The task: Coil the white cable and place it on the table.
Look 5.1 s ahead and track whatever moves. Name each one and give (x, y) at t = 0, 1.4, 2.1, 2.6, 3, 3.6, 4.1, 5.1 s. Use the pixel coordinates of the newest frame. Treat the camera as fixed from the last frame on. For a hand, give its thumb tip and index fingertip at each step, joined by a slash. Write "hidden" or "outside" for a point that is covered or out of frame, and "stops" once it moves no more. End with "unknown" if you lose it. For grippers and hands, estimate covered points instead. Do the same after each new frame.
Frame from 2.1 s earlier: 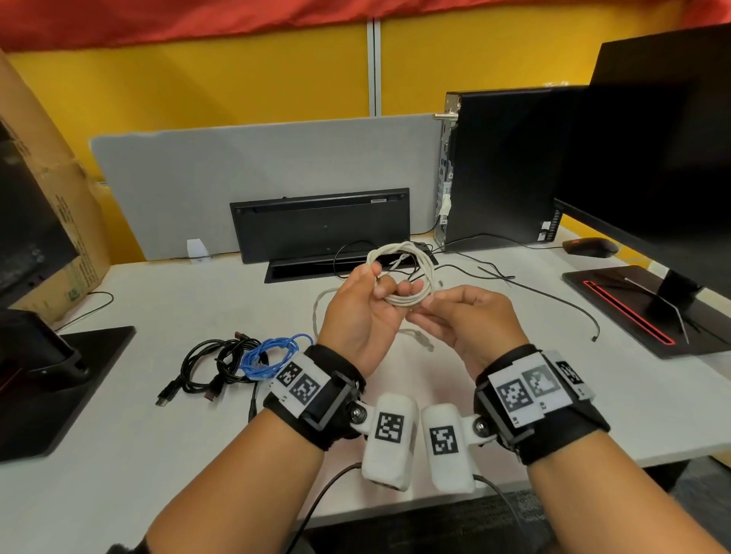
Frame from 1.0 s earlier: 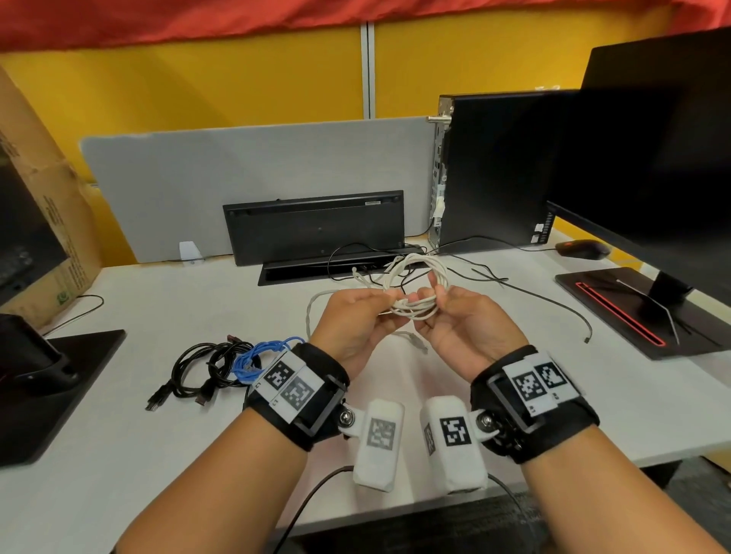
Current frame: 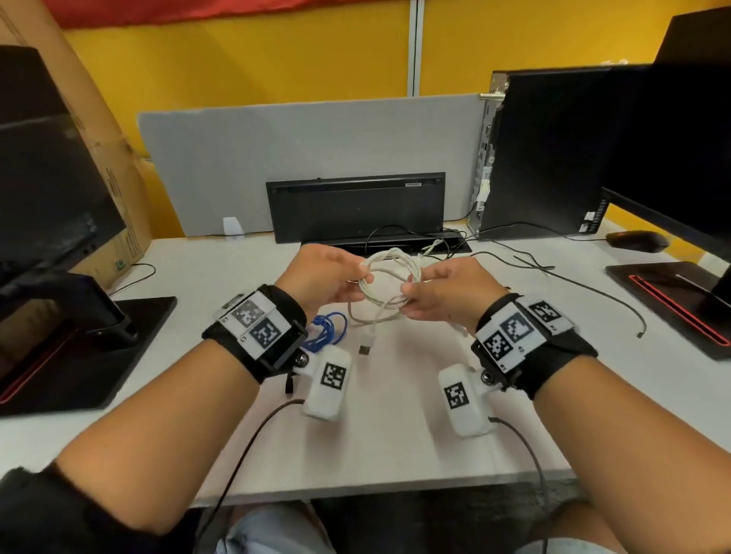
white cable: (389, 281) (429, 182) (487, 108) (527, 94) (560, 58) (494, 174) (513, 157) (499, 162)
left hand: (367, 271)/(370, 275) (402, 150)/(390, 179) (400, 112)/(389, 140) (400, 137)/(395, 154) (457, 87)/(459, 109) (488, 176)/(478, 192) (393, 168)/(390, 184) (348, 155)/(321, 177)
right hand: (400, 293)/(407, 291) (449, 148)/(452, 165) (575, 103)/(564, 115) (674, 72)/(655, 87) (544, 178)/(544, 200) (502, 142)/(503, 160) (579, 131)/(572, 145) (624, 165)/(612, 163)

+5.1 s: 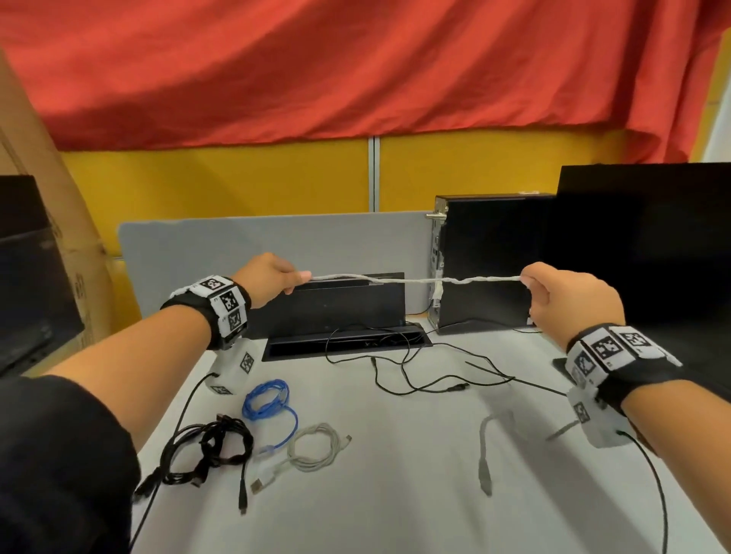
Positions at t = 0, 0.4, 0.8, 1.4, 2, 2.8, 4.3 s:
white cable: (440, 280) (405, 311) (384, 319) (422, 310) (365, 331) (399, 356) (409, 381)
left hand: (311, 271)/(286, 291) (317, 238)/(335, 235) (296, 276)/(292, 244) (355, 376)/(399, 378) (368, 294)/(380, 287) (404, 364)/(407, 390) (420, 412)/(400, 403)
right hand: (539, 284)/(530, 282) (503, 361)/(488, 361) (465, 346)/(472, 366) (466, 281)/(474, 299) (392, 372)/(412, 394) (414, 343)/(420, 343) (401, 406)/(403, 421)

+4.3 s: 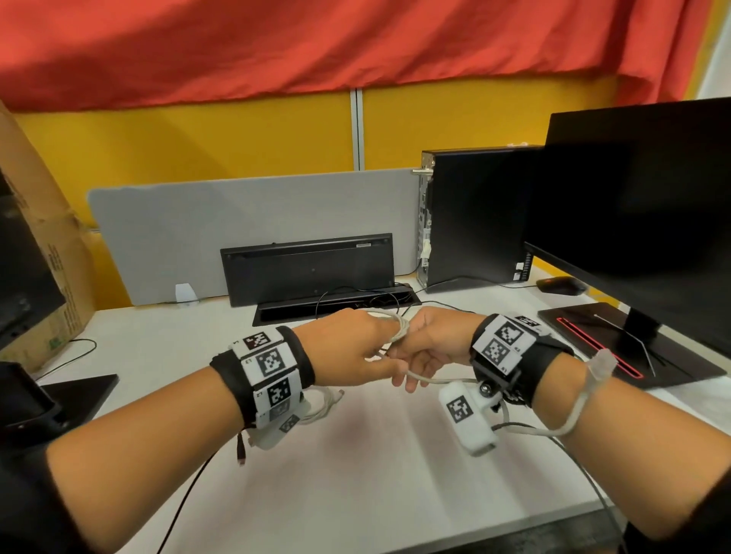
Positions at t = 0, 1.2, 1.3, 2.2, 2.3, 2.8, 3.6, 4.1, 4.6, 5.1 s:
white cable: (396, 332) (356, 317) (384, 356) (335, 318) (333, 315) (334, 323) (392, 355) (383, 375) (351, 341) (366, 319)
left hand: (407, 360)/(388, 353) (357, 313)/(326, 324) (388, 346)/(344, 343) (318, 289)/(315, 288) (329, 291)/(324, 291) (346, 289)/(330, 303) (416, 386)/(406, 392) (404, 394)/(395, 398) (358, 299)/(343, 324) (353, 272)/(345, 310)
right hand: (389, 356)/(392, 371) (370, 321)/(360, 330) (378, 294)/(363, 299) (385, 356)/(390, 350) (402, 343)/(392, 346) (400, 394)/(365, 369) (413, 344)/(407, 331) (426, 408)/(417, 379) (386, 327)/(382, 320) (385, 280)/(371, 271)

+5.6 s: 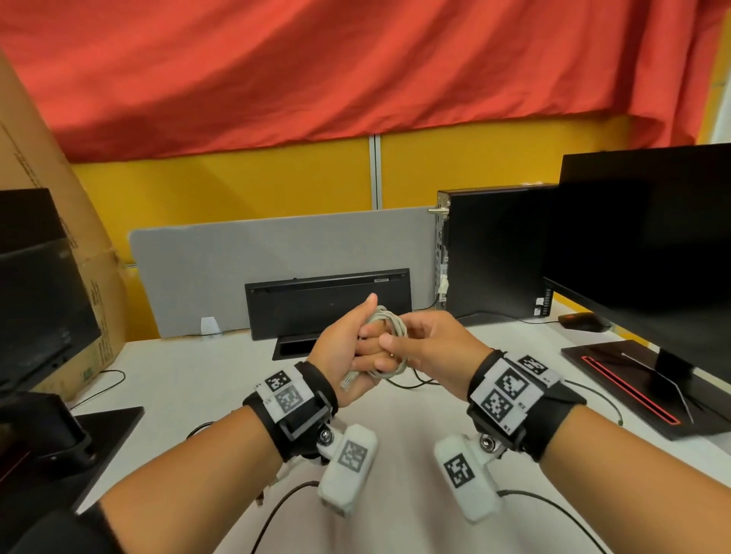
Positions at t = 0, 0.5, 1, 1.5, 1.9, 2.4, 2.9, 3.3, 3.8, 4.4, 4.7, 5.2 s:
white cable: (388, 340) (386, 327) (389, 345) (364, 344) (363, 329) (362, 334) (357, 330) (373, 320) (346, 317) (376, 314) (383, 328) (373, 342)
left hand: (375, 295)/(365, 338) (384, 295)/(385, 335) (385, 301)/(393, 344) (362, 301)/(347, 333) (356, 284)/(353, 315) (356, 288)/(349, 320) (350, 285)/(346, 317) (355, 285)/(366, 314) (328, 274)/(333, 305) (347, 283)/(380, 302) (355, 288)/(378, 315) (369, 289)/(382, 335)
right hand: (382, 342)/(376, 334) (397, 332)/(386, 337) (374, 362)/(370, 346) (387, 355)/(383, 372) (397, 327)/(384, 329) (395, 309)/(381, 325) (400, 314)/(378, 317) (408, 286)/(400, 287) (388, 315)/(381, 324) (373, 317)/(366, 323) (383, 328)/(376, 331) (370, 337)/(367, 343)

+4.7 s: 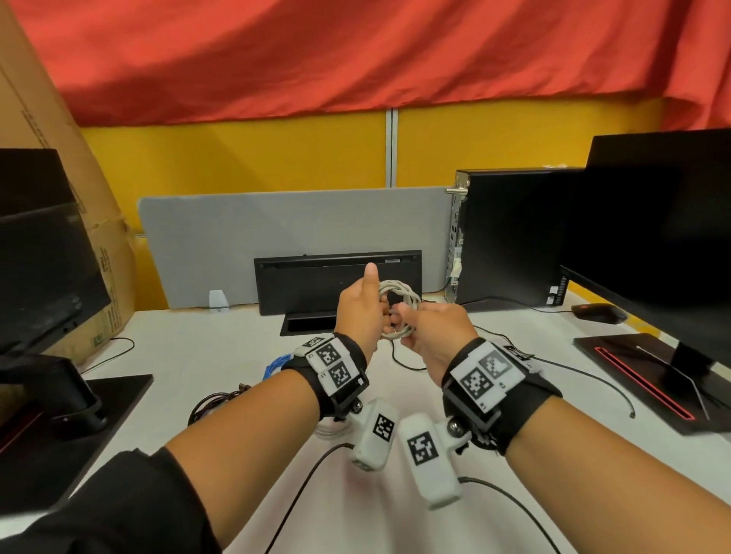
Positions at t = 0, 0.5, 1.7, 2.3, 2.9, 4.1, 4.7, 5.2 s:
white cable: (397, 307) (388, 321) (377, 307) (407, 301) (403, 295) (392, 312) (397, 305) (403, 296)
left hand: (371, 265)/(393, 294) (385, 266)/(396, 314) (374, 273)/(374, 296) (394, 306)/(401, 303) (392, 301)/(398, 301) (373, 309)/(387, 313) (385, 311)/(389, 305) (398, 307)/(402, 309)
right hand: (398, 307)/(390, 311) (385, 315)/(383, 322) (423, 303)/(406, 309) (435, 299)/(434, 297) (412, 303)/(411, 299) (412, 333)/(407, 312) (406, 349)/(411, 343) (416, 318)/(422, 314)

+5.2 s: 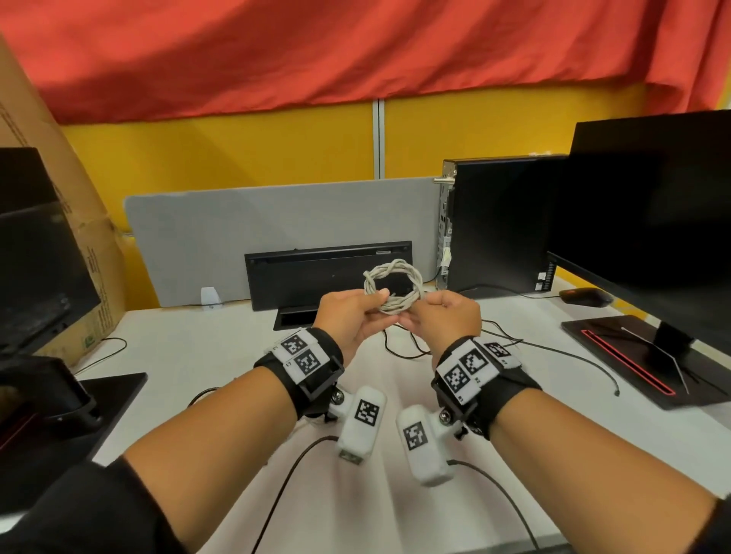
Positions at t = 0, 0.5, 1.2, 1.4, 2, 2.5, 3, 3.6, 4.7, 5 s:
white cable: (393, 286) (402, 281) (397, 272) (396, 268) (417, 278) (405, 270) (407, 291) (367, 316) (321, 398) (327, 406)
left hand: (388, 296)/(392, 298) (393, 289)/(402, 294) (386, 285)/(385, 277) (383, 281)/(385, 277) (371, 279)/(389, 286) (388, 272)/(391, 278) (391, 290)/(396, 291) (354, 314)/(358, 322) (297, 385)/(301, 385) (319, 361)/(321, 353)
right hand: (406, 307)/(412, 302) (407, 291)/(416, 291) (409, 280)/(416, 271) (409, 274)/(417, 266) (410, 277)/(415, 270) (398, 263)/(415, 266) (407, 290)/(404, 285) (378, 357)/(354, 313) (414, 369)/(419, 367) (451, 350)/(453, 352)

